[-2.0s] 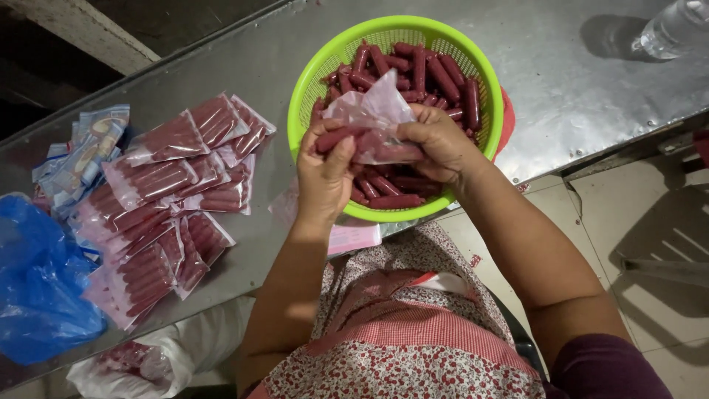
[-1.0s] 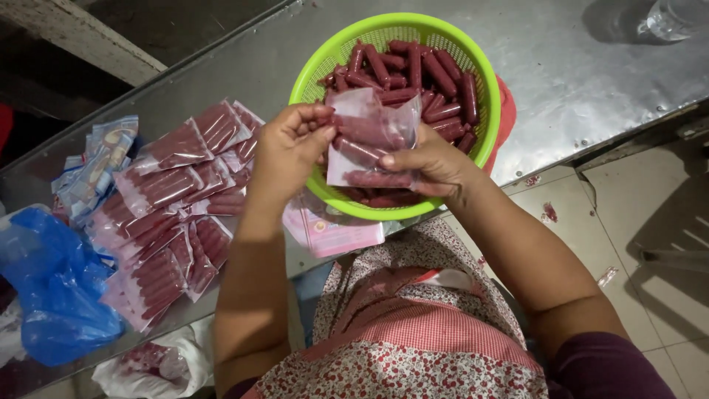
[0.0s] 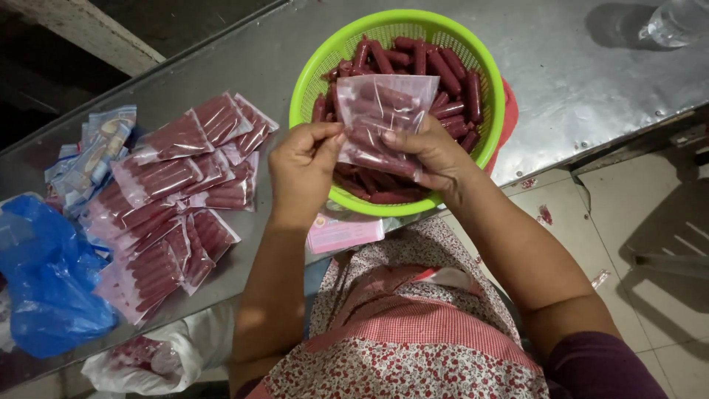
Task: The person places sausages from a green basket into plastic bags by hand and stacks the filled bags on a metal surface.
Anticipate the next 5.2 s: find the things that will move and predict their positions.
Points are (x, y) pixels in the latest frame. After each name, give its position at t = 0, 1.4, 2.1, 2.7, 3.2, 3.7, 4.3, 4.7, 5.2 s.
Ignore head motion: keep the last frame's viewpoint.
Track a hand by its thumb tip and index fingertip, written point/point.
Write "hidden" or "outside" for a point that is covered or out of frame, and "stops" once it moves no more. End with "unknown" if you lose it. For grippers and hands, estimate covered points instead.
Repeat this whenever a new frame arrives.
pink plastic sausage bag: (383, 122) (217, 206) (222, 222) stops
pink plastic sausage bag: (346, 229) (346, 229) (285, 210) (302, 234) (270, 186) (329, 159) (465, 70) (572, 75) (562, 107)
left hand: (345, 137)/(344, 129) (185, 194)/(186, 196) (285, 224)/(267, 207) (291, 221)/(290, 232) (249, 190)/(252, 185) (302, 158)/(264, 140) (441, 96)/(436, 60) (442, 123)/(459, 106) (395, 105)/(403, 91)
right hand: (380, 130)/(374, 102) (330, 249)/(311, 233) (314, 222)/(305, 217) (320, 198)/(301, 171) (319, 193)/(309, 183) (344, 144)/(348, 143) (515, 44)/(516, 44) (616, 66)/(616, 63) (610, 87)/(630, 79)

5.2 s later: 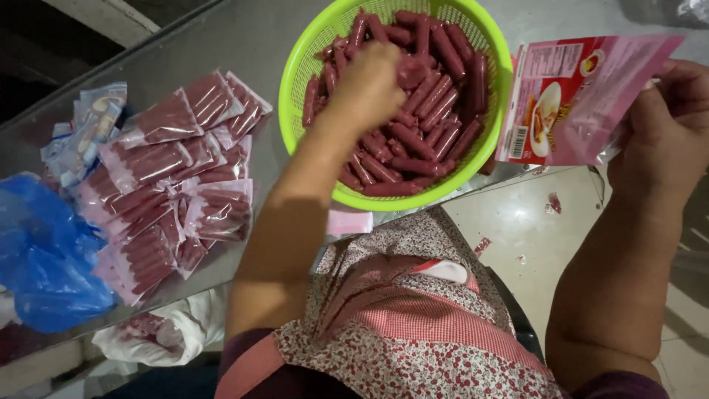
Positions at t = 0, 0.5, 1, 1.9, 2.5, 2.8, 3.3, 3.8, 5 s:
pink plastic sausage bag: (576, 100) (585, 95) (475, 58) (359, 123) (364, 123) (359, 153) (351, 120) (357, 130) (401, 95)
handful of red sausages: (408, 73) (381, 61) (345, 79) (333, 141) hidden hidden hidden hidden hidden
left hand: (391, 94)/(401, 78) (398, 93)/(409, 71) (361, 91)/(341, 54) (339, 144)/(355, 108) (357, 136)/(359, 107) (344, 141)/(358, 117) (338, 132)/(339, 68) (321, 115)/(319, 82) (386, 89)/(372, 74)
right hand: (633, 81)/(656, 73) (644, 79)/(663, 68) (509, 33)/(497, 7) (358, 95)/(348, 81) (356, 91)/(350, 85) (339, 123)/(334, 118) (368, 118)/(357, 105) (364, 116)/(363, 94) (451, 75)/(395, 63)

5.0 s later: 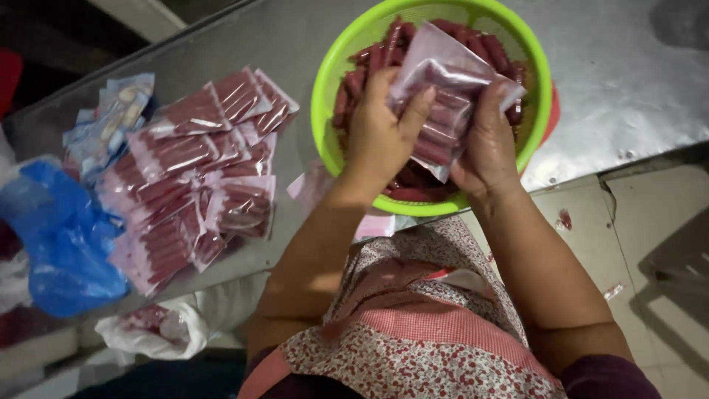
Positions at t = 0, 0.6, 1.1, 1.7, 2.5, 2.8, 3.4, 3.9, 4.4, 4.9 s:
pink plastic sausage bag: (445, 100) (419, 119) (416, 125) (417, 141) (413, 129) (416, 142) (412, 136) (339, 152) (250, 159) (262, 154)
left hand: (429, 94)/(412, 78) (380, 167)/(372, 154) (378, 175)/(369, 159) (369, 186)/(348, 171) (363, 167)/(358, 161) (380, 172)/(382, 171) (347, 145)/(337, 107) (276, 107)/(294, 107) (226, 141)/(222, 147) (327, 190)/(318, 184)
right hand: (504, 83)/(438, 69) (457, 94)/(415, 95) (460, 98)/(411, 106) (461, 103)/(409, 111) (463, 108)/(404, 110) (459, 113)/(414, 113) (460, 117)/(410, 119) (451, 112)/(411, 115) (418, 135)/(410, 121) (414, 140)/(406, 124)

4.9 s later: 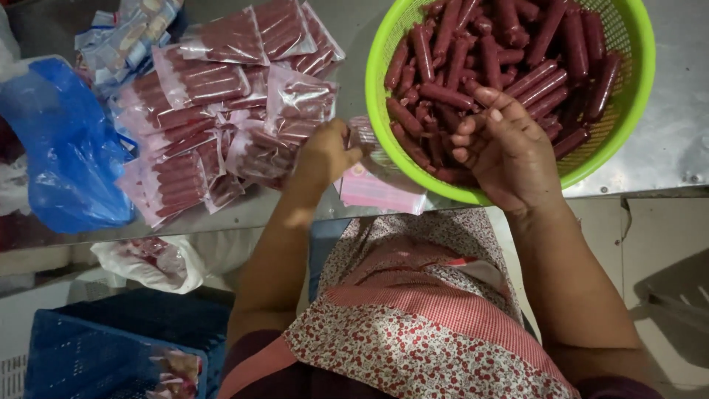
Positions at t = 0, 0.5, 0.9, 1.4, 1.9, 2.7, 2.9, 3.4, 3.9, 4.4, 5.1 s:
pink plastic sausage bag: (379, 177) (345, 144) (315, 187) (353, 185) (501, 68) (593, 67) (613, 72) (613, 75) (525, 65) (513, 74) (525, 69)
handful of red sausages: hidden hidden hidden hidden hidden hidden hidden (458, 7) outside outside (503, 38)
left hand: (363, 153)/(352, 144) (331, 141)/(331, 133) (284, 160)/(292, 162) (312, 154)/(318, 148) (481, 89)/(470, 84) (459, 86)/(480, 12) (458, 85)/(485, 22) (442, 48)/(466, 13) outside (514, 2)/outside (508, 67)/(520, 17)
right hand: (487, 116)/(480, 96) (479, 124)/(462, 100) (419, 134)/(347, 178) (377, 161)/(379, 159) (505, 49)/(497, 87) (633, 53)/(624, 52) (656, 54)/(675, 35) (652, 55)/(671, 25) (541, 34)/(524, 7) (505, 12)/(510, 45) (527, 14)/(517, 16)

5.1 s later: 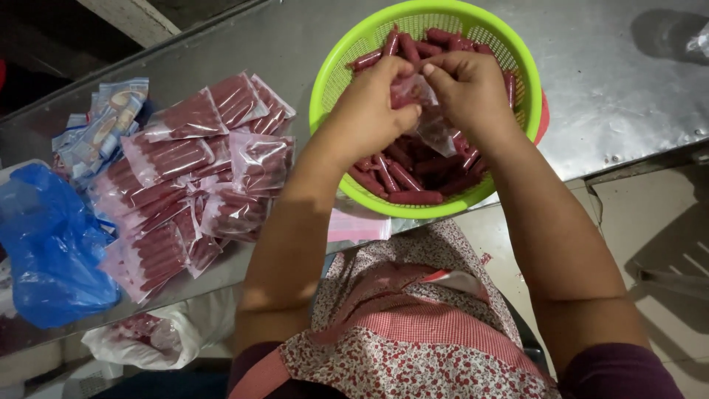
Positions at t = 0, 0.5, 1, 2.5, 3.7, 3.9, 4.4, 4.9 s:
pink plastic sausage bag: (427, 113) (445, 107) (445, 114) (386, 118) (455, 112) (448, 118) (460, 98) (454, 85)
left hand: (415, 113)/(414, 73) (350, 116)/(359, 114) (369, 92)/(360, 83) (363, 98)/(361, 75) (389, 107)/(381, 95) (395, 91)/(370, 54) (379, 79)/(362, 47) (372, 62)/(363, 52)
right hand: (423, 68)/(417, 70) (459, 60)/(448, 61) (453, 72)/(443, 71) (414, 86)/(390, 102) (456, 69)/(380, 78) (429, 90)/(400, 94) (421, 110)/(407, 86) (453, 61)/(409, 71)

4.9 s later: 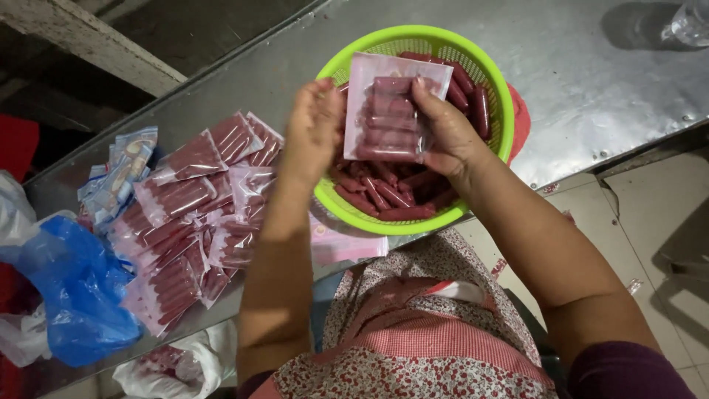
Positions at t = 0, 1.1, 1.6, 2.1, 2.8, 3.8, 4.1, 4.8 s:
pink plastic sausage bag: (393, 109) (225, 135) (233, 194) (242, 192) stops
pink plastic sausage bag: (349, 242) (349, 242) (349, 242) (349, 242) (295, 223) (372, 116) (435, 82) (555, 79)
left hand: (334, 92)/(333, 82) (200, 135)/(199, 141) (209, 191)/(194, 185) (314, 215)/(303, 212) (217, 261)/(226, 241) (373, 147)/(360, 133) (414, 99)/(413, 83) (407, 136)/(407, 112)
right hand: (413, 81)/(379, 93) (436, 70)/(390, 92) (412, 82)/(389, 100) (385, 111)/(377, 111) (333, 159)/(305, 203) (355, 134)/(366, 144) (463, 70)/(467, 73) (622, 71)/(626, 67)

